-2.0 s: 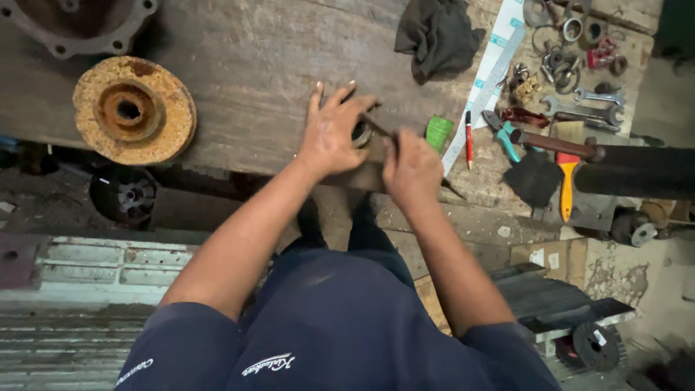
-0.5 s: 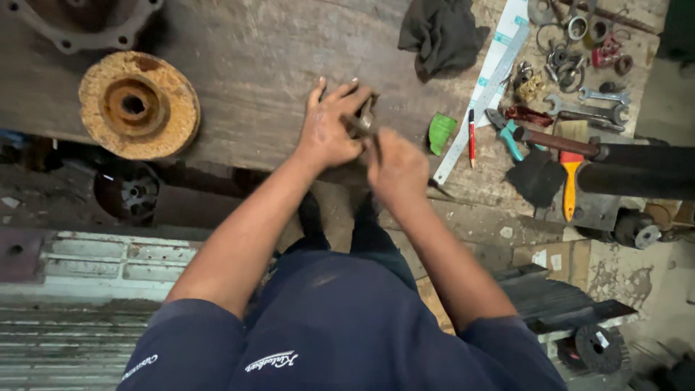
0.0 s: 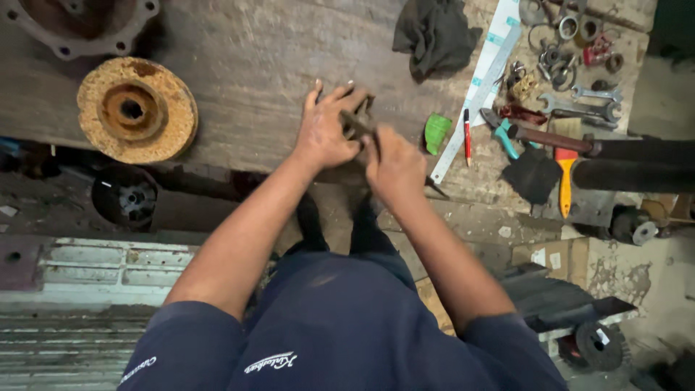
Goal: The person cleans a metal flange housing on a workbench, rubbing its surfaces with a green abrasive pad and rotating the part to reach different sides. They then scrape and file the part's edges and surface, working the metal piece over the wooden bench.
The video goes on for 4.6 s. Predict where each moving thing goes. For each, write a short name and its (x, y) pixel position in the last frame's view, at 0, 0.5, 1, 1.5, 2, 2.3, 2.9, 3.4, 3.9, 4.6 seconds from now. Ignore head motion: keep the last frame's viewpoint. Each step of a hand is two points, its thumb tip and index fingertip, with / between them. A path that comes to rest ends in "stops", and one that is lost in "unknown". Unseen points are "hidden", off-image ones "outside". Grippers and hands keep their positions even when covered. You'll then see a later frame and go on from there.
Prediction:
flat metal hand file: (363, 128) (372, 121) (362, 120) (365, 112) (367, 114) (366, 127) (360, 119) (347, 134) (360, 103) (357, 122)
small metal flange housing: (356, 123) (355, 125) (350, 135) (349, 133) (350, 136) (349, 139) (349, 138) (346, 128) (340, 128) (336, 133)
left hand: (365, 141)/(367, 93) (364, 140)/(371, 104) (357, 148)/(357, 111) (353, 145)/(352, 113) (353, 154)/(351, 116) (350, 151)/(357, 108) (352, 148)/(358, 121) (354, 144)/(355, 108) (345, 143)/(346, 101) (344, 143)/(350, 101)
right hand: (368, 136)/(380, 136) (377, 130)/(388, 128) (363, 127)/(380, 132) (366, 125)/(382, 130) (372, 123)/(388, 127) (370, 130)/(386, 132) (364, 134)/(380, 138) (360, 132)/(376, 131) (364, 121)/(378, 120) (362, 129)/(377, 133)

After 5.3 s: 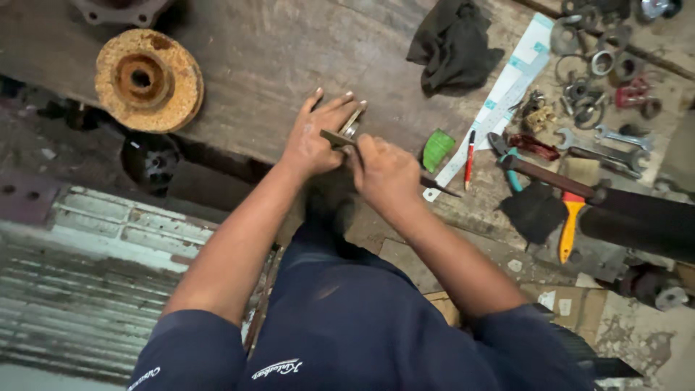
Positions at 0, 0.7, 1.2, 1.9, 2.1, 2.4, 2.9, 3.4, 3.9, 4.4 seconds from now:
flat metal hand file: (343, 141) (360, 123) (367, 128) (365, 119) (361, 123) (366, 133) (361, 125) (365, 121) (373, 119) (370, 125)
small metal flange housing: (350, 127) (355, 122) (361, 129) (359, 130) (358, 129) (362, 128) (359, 128) (359, 135) stops
left hand: (345, 151)/(359, 107) (364, 140)/(374, 91) (366, 144)/(380, 97) (364, 142)/(378, 99) (364, 140)/(379, 99) (363, 144)/(379, 97) (365, 141)/(377, 86) (359, 147)/(363, 123) (365, 148)/(363, 117) (360, 148)/(368, 119)
right hand: (353, 145)/(369, 147) (363, 129)/(382, 134) (372, 134)/(388, 142) (367, 135)/(382, 146) (364, 136)/(380, 144) (367, 135)/(384, 143) (363, 133)/(381, 140) (361, 139)/(377, 145) (373, 137)/(388, 146) (371, 135)/(387, 144)

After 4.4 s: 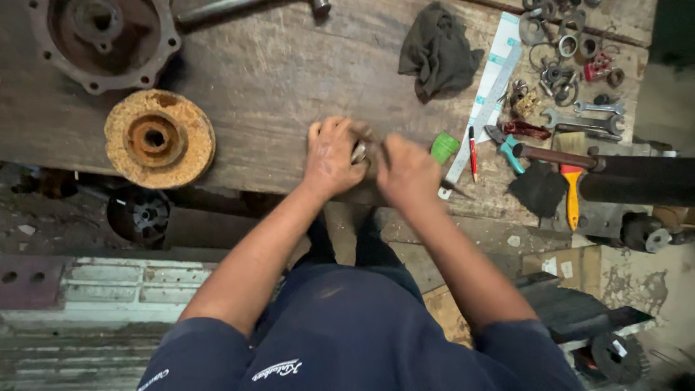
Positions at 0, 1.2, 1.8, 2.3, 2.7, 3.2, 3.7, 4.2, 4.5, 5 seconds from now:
flat metal hand file: (371, 139) (355, 149) (373, 153) (389, 143) (384, 152) (379, 147) (371, 149) (364, 156) (365, 143) (365, 139)
left hand: (361, 161)/(365, 133) (360, 160)/(362, 126) (364, 174)/(372, 136) (364, 163)/(361, 122) (375, 163)/(377, 128) (366, 164)/(362, 122) stops
right hand: (374, 147)/(390, 153) (372, 151)/(386, 146) (366, 171)/(379, 144) (391, 155)/(401, 144) (382, 160)/(395, 145) (379, 157)/(393, 154) (371, 155)/(390, 158) (369, 157)/(387, 161) stops

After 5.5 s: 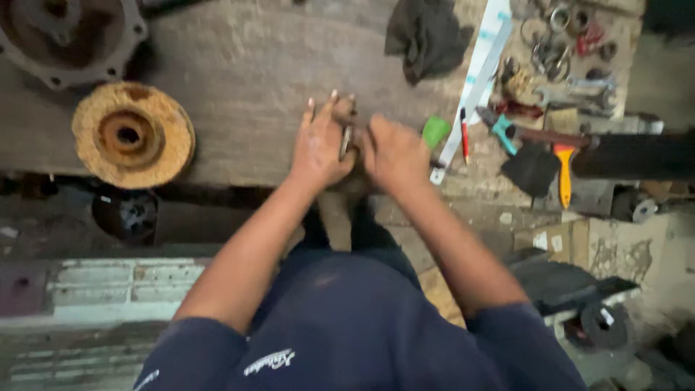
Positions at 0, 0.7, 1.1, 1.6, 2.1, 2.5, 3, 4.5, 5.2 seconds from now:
flat metal hand file: (356, 125) (350, 139) (351, 145) (354, 130) (358, 120) (351, 151) (336, 153) (345, 152) (350, 127)
left hand: (350, 147)/(348, 112) (354, 151)/(353, 106) (357, 143)/(351, 98) (354, 146)/(355, 108) (353, 145)/(353, 102) (355, 154)/(349, 103) (352, 141)/(347, 95) (352, 165)/(348, 110) (348, 159)/(349, 116)
right hand: (358, 148)/(374, 147) (354, 146)/(371, 147) (352, 150)/(370, 154) (361, 143)/(378, 147) (361, 140)/(379, 143) (358, 148)/(374, 149) (342, 156)/(360, 149) (361, 155)/(370, 153) (357, 141)/(369, 140)

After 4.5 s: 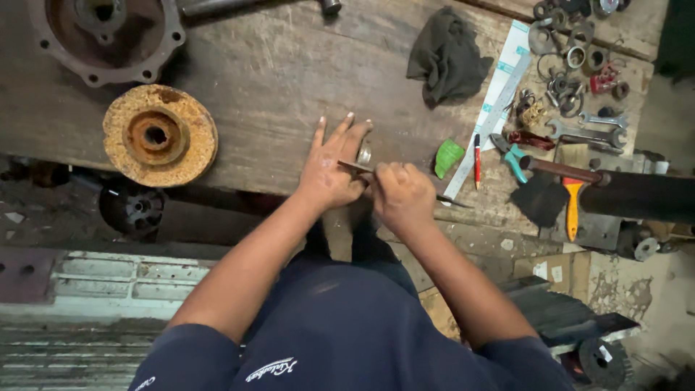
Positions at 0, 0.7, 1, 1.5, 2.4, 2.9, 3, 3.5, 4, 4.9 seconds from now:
flat metal hand file: (359, 168) (366, 145) (365, 154) (362, 143) (368, 143) (364, 139) (359, 155) (368, 151) (363, 158) (357, 160)
small metal flange housing: (364, 156) (360, 158) (358, 158) (353, 157) (358, 164) (357, 165) (355, 172) (358, 171) (357, 170) (359, 164)
left hand: (364, 181)/(366, 128) (361, 175)/(366, 134) (360, 173)/(366, 124) (356, 176)/(363, 135) (362, 178)/(366, 140) (358, 179)/(361, 140) (360, 180)/(365, 139) stops
right hand: (375, 172)/(384, 171) (372, 159)/(384, 159) (372, 161)/(383, 158) (362, 159)/(374, 139) (375, 150)/(388, 152) (371, 153)/(386, 156) (370, 158)/(385, 158) (372, 162)/(384, 165) stops

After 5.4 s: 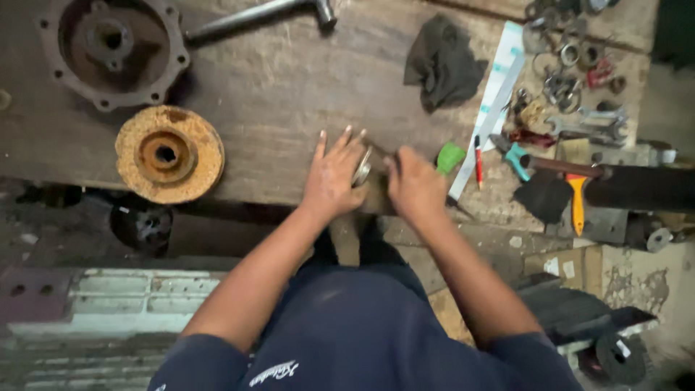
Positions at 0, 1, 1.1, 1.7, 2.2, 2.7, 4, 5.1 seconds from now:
flat metal hand file: (379, 151) (361, 164) (369, 141) (382, 139) (368, 144) (363, 151) (370, 135) (386, 124)
small metal flange housing: (362, 171) (361, 169) (363, 163) (365, 159) (362, 162) (365, 165) (367, 163) (364, 154)
left hand: (362, 190)/(365, 148) (360, 181)/(368, 146) (365, 177)/(366, 142) (368, 178)/(366, 140) (369, 171)/(369, 132) (369, 171)/(369, 133) (372, 166)/(373, 127) (377, 165)/(369, 141)
right hand: (388, 156)/(400, 154) (371, 163)/(388, 168) (374, 160)/(387, 162) (387, 146)/(404, 149) (375, 147)/(391, 151) (373, 151)/(392, 154) (374, 143)/(394, 144) (376, 140)/(391, 124)

